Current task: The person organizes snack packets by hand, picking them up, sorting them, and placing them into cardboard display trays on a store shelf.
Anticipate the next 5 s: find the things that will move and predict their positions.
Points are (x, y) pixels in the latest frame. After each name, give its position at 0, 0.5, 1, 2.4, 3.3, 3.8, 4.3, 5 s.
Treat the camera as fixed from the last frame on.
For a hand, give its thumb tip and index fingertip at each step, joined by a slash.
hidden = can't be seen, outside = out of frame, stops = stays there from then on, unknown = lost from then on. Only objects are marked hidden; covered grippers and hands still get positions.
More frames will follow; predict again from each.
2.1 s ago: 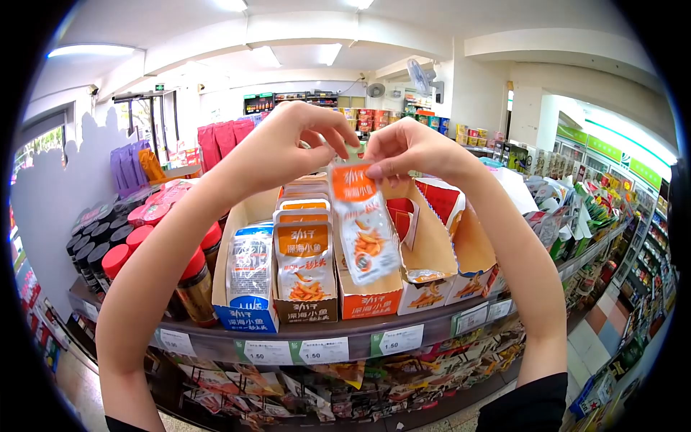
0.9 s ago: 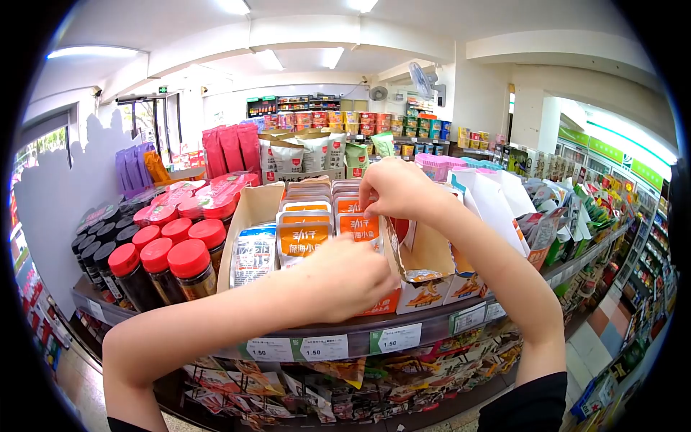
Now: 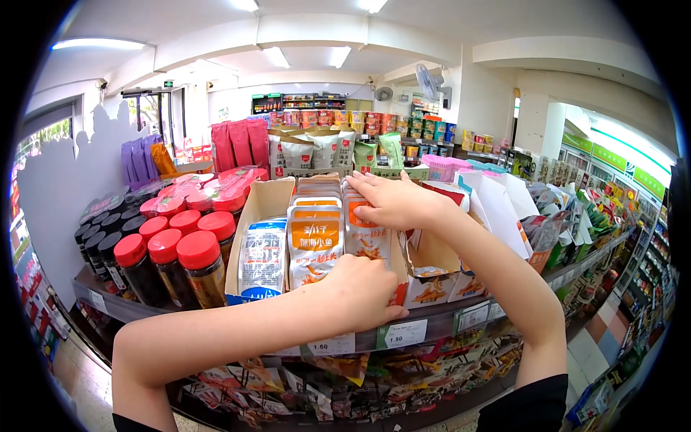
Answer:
blue and white snack packet: (262, 257) (262, 257) (261, 261) (241, 251) (264, 160) (265, 160) (265, 178) (268, 188)
stack of blue snack packets: hidden hidden hidden hidden (251, 260) (269, 264) stops
left hand: (405, 315)/(366, 296) (400, 314)/(382, 286) (263, 354)/(254, 329) (208, 269)/(212, 258) (229, 229)/(229, 223) (278, 218)/(286, 206) (284, 226)/(287, 226) (290, 230)/(286, 222)
right hand: (361, 208)/(353, 179) (352, 211)/(347, 174) (267, 238)/(265, 223) (265, 333)/(264, 331) (291, 128)/(295, 115) (284, 128)/(285, 122) (280, 148)/(280, 141) (286, 159)/(284, 155)

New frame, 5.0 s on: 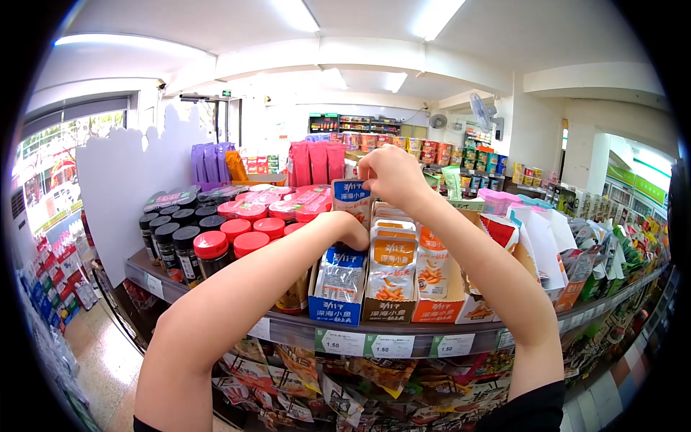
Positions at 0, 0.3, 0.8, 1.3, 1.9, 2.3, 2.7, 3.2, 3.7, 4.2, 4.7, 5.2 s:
blue and white snack packet: (352, 207) (352, 205) (354, 201) (353, 206) (353, 206) (347, 183) (332, 182) (227, 254) (264, 294) (298, 325) (326, 348) (328, 344)
stack of blue snack packets: (341, 276) (342, 275) (338, 279) (348, 274) (350, 278) (351, 272) (337, 271) (337, 271) (338, 265) (339, 266) (340, 262) (338, 260)
left hand: (363, 246)/(358, 239) (362, 244)/(359, 241) (373, 248)/(348, 232) (342, 304)/(352, 243) (344, 311)/(349, 260) (373, 291)/(350, 229) (318, 166)/(318, 146) (191, 232)/(187, 221) (316, 332)/(315, 325) (320, 328)/(321, 321) (317, 324)/(322, 319) (320, 320)/(324, 316)
right hand: (371, 184)/(369, 180) (370, 183)/(365, 179) (374, 180)/(370, 174) (370, 180)/(364, 174) (374, 178)/(367, 178) (370, 152)/(368, 147) (352, 150)/(349, 143) (354, 218)/(354, 214) (340, 250)/(345, 246) (334, 257)/(339, 253) (332, 257)/(331, 255) (329, 257)/(325, 255)

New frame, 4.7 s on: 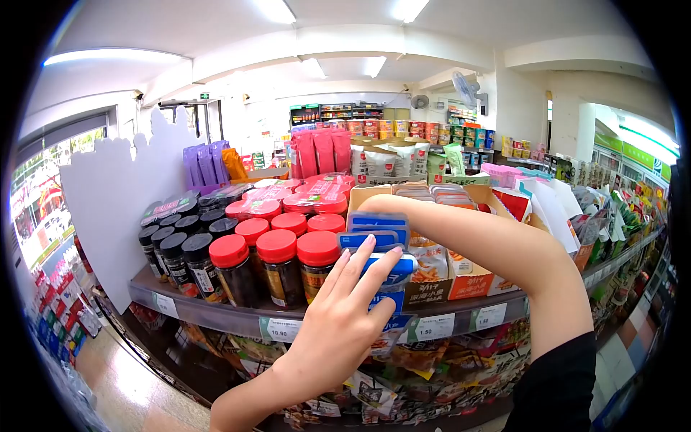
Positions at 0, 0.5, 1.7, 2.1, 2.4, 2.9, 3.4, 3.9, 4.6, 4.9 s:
blue and white snack packet: (384, 341) (385, 337) (384, 333) (386, 331) (392, 331) (367, 197) (379, 187) (378, 201) (371, 208) (373, 209)
blue and white snack packet: hidden hidden (374, 208) (388, 168) (415, 155) (428, 151) (454, 157) (427, 172) (416, 170) (417, 154)
left hand: (370, 318)/(376, 312) (372, 314)/(376, 308) (372, 312)/(375, 308) (371, 312)/(378, 306) (375, 316)/(379, 311) (301, 163)/(293, 166) (359, 165)/(357, 158) (365, 183)/(364, 176) (363, 189)/(365, 183) (366, 189)/(364, 183)
right hand: (355, 246)/(352, 244) (353, 246)/(346, 245) (371, 212)/(360, 201) (395, 160)/(387, 138) (425, 144)/(419, 124) (443, 144)/(446, 126) (464, 146)/(469, 134) (433, 159)/(435, 145) (422, 157)/(427, 145) (425, 143)/(430, 130)

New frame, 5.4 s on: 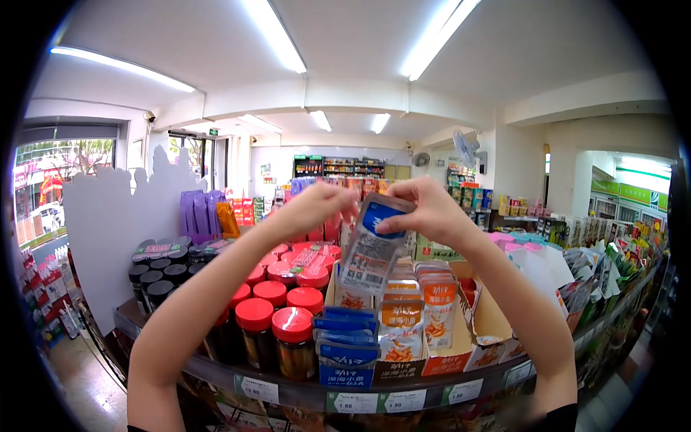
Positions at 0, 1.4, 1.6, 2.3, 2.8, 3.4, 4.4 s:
blue and white snack packet: (375, 244) (329, 200) (294, 186) (337, 239) (339, 260) (354, 258) (354, 284)
blue and white snack packet: hidden (382, 256) (381, 255) (384, 251) (376, 257) (428, 219) (415, 249)
left hand: (359, 196)/(354, 216) (297, 179)/(301, 181) (281, 192)/(287, 183) (295, 264)/(308, 256) (335, 212)/(322, 206) (344, 221)/(340, 218) (340, 264)/(335, 258)
right hand: (382, 229)/(389, 217) (394, 225)/(400, 222) (393, 217)/(395, 219) (387, 205)/(380, 206) (372, 220)/(369, 213) (452, 175)/(452, 184) (439, 204)/(440, 213)

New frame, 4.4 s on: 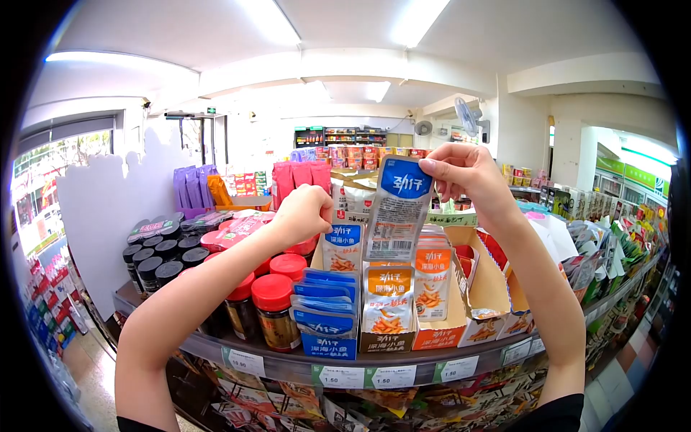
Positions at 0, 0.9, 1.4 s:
blue and white snack packet: (398, 210) (373, 196) (340, 208)
left hand: (327, 229)/(321, 223) (352, 174)/(351, 174) (363, 179)/(354, 175)
right hand: (424, 160)/(426, 170) (401, 161)/(399, 166) (383, 185)/(380, 171)

